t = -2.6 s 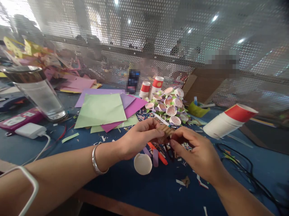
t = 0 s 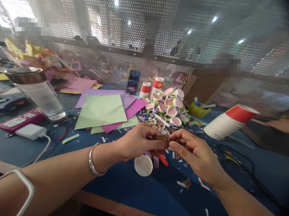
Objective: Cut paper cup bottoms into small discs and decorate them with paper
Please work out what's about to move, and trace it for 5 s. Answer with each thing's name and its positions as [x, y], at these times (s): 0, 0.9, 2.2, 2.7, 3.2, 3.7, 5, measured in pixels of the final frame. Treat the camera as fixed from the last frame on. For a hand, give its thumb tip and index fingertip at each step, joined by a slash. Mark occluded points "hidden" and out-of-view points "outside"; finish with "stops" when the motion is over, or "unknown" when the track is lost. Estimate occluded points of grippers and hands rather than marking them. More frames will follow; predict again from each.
small brown corrugated cardboard piece: [163, 139] [165, 141] [165, 138] [157, 126] [162, 139] [164, 138] [160, 136]
left hand: [177, 145]/[167, 150] [177, 142]/[166, 149] [175, 140]/[164, 144] [161, 125]/[156, 129] [173, 143]/[168, 146] [178, 141]/[168, 148] [176, 143]/[165, 148]
right hand: [168, 141]/[169, 144] [171, 141]/[170, 146] [172, 140]/[172, 150] [170, 139]/[173, 149] [167, 142]/[168, 149] [170, 142]/[170, 150] [171, 141]/[170, 144]

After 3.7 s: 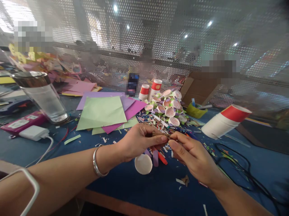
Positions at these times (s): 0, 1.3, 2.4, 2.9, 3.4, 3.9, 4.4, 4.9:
small brown corrugated cardboard piece: [163, 137] [158, 135] [167, 141] [166, 143] [168, 142] [169, 139] [166, 138] [171, 141]
left hand: [175, 138]/[166, 146] [173, 141]/[163, 146] [180, 148]/[161, 153] [181, 149]/[163, 155] [180, 147]/[164, 151] [179, 143]/[166, 147] [174, 139]/[168, 145] [179, 144]/[168, 149]
right hand: [168, 140]/[169, 149] [169, 139]/[168, 143] [171, 145]/[172, 154] [172, 145]/[177, 158] [174, 144]/[178, 154] [176, 141]/[181, 155] [170, 142]/[173, 151] [171, 144]/[174, 154]

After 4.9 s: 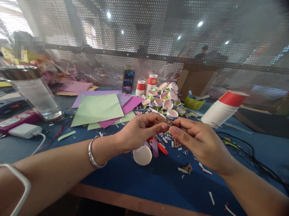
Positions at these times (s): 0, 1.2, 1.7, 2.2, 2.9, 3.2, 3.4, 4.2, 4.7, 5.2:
small brown corrugated cardboard piece: [168, 124] [164, 125] [164, 126] [162, 128] [168, 128] [158, 120] [142, 106] [143, 156] [143, 152] [135, 145]
dark-handled scissors: hidden hidden hidden hidden [188, 122] [179, 124] [174, 130] [171, 142] [173, 141] [173, 141]
white paper cup bottom: [142, 155] [142, 155] [142, 155] [142, 155] [142, 155] [142, 155] [142, 155] [142, 155] [144, 152] [136, 146]
left hand: [176, 125]/[166, 133] [172, 127]/[164, 134] [174, 126]/[163, 134] [173, 134]/[163, 135] [170, 126]/[166, 128] [157, 116]/[156, 116] [143, 109]/[141, 106] [145, 150]/[149, 152] [147, 165]/[150, 144] [129, 150]/[138, 147]
right hand: [168, 127]/[172, 139] [167, 126]/[168, 137] [171, 124]/[174, 138] [172, 120]/[171, 129] [174, 125]/[176, 129] [166, 125]/[169, 129] [162, 130]/[169, 134] [168, 143]/[171, 141] [168, 144]/[170, 140] [168, 144]/[173, 142]

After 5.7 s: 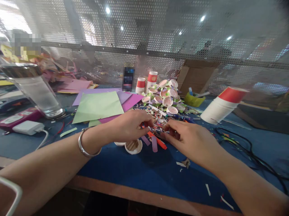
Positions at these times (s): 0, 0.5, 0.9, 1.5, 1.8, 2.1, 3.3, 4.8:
purple paper strip: [154, 144] [154, 144] [155, 126] [154, 120] [147, 105] stops
blue hot glue gun: [193, 123] [193, 123] [193, 123] [193, 123] [195, 126] [196, 127] [210, 96] [214, 94]
left hand: [147, 129]/[151, 130] [150, 126]/[154, 124] [160, 128]/[158, 122] [157, 125]/[155, 124] [150, 109]/[147, 111] stops
right hand: [163, 133]/[168, 135] [154, 138]/[156, 139] [157, 124]/[158, 130] [160, 120]/[161, 126] [182, 115]/[184, 119] [191, 120]/[194, 122] [204, 99]/[202, 103] [196, 105]/[197, 109]

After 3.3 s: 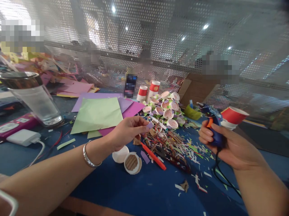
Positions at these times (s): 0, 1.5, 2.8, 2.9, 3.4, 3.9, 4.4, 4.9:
small brown corrugated cardboard piece: [131, 163] [131, 163] [131, 163] [131, 163] [131, 163] [132, 162] [132, 162] [149, 148]
purple paper strip: [150, 125] [151, 126] [162, 145] stops
blue hot glue gun: [214, 123] [219, 126] [184, 134] [184, 134] [187, 132] [184, 133] stops
left hand: [152, 128]/[148, 128] [153, 128]/[148, 130] [170, 149]/[162, 141] [169, 148]/[161, 142] [155, 148]/[150, 148] [134, 161]/[138, 160] [133, 165]/[136, 162] [154, 144]/[149, 142]
right hand: [207, 124]/[205, 125] [200, 132]/[201, 135] [167, 141]/[173, 153] [168, 141]/[172, 153] [171, 140]/[175, 154] [169, 140]/[170, 145] [168, 140]/[172, 149] [170, 140]/[171, 147]

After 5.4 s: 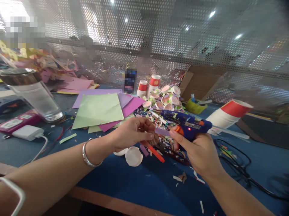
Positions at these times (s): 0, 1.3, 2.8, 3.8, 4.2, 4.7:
small brown corrugated cardboard piece: [153, 139] [159, 129] [163, 134] hidden hidden hidden
purple paper strip: [162, 131] [160, 137] [149, 132] [144, 124] stops
blue hot glue gun: [186, 124] [181, 125] [184, 123] [180, 127] stops
left hand: [157, 136]/[153, 131] [156, 132]/[153, 124] [153, 130]/[155, 128] [146, 116]/[146, 121] stops
right hand: [171, 130]/[171, 136] [165, 132]/[166, 140] [169, 130]/[170, 136] [173, 133]/[178, 149] [172, 133]/[178, 150] [174, 133]/[181, 148]

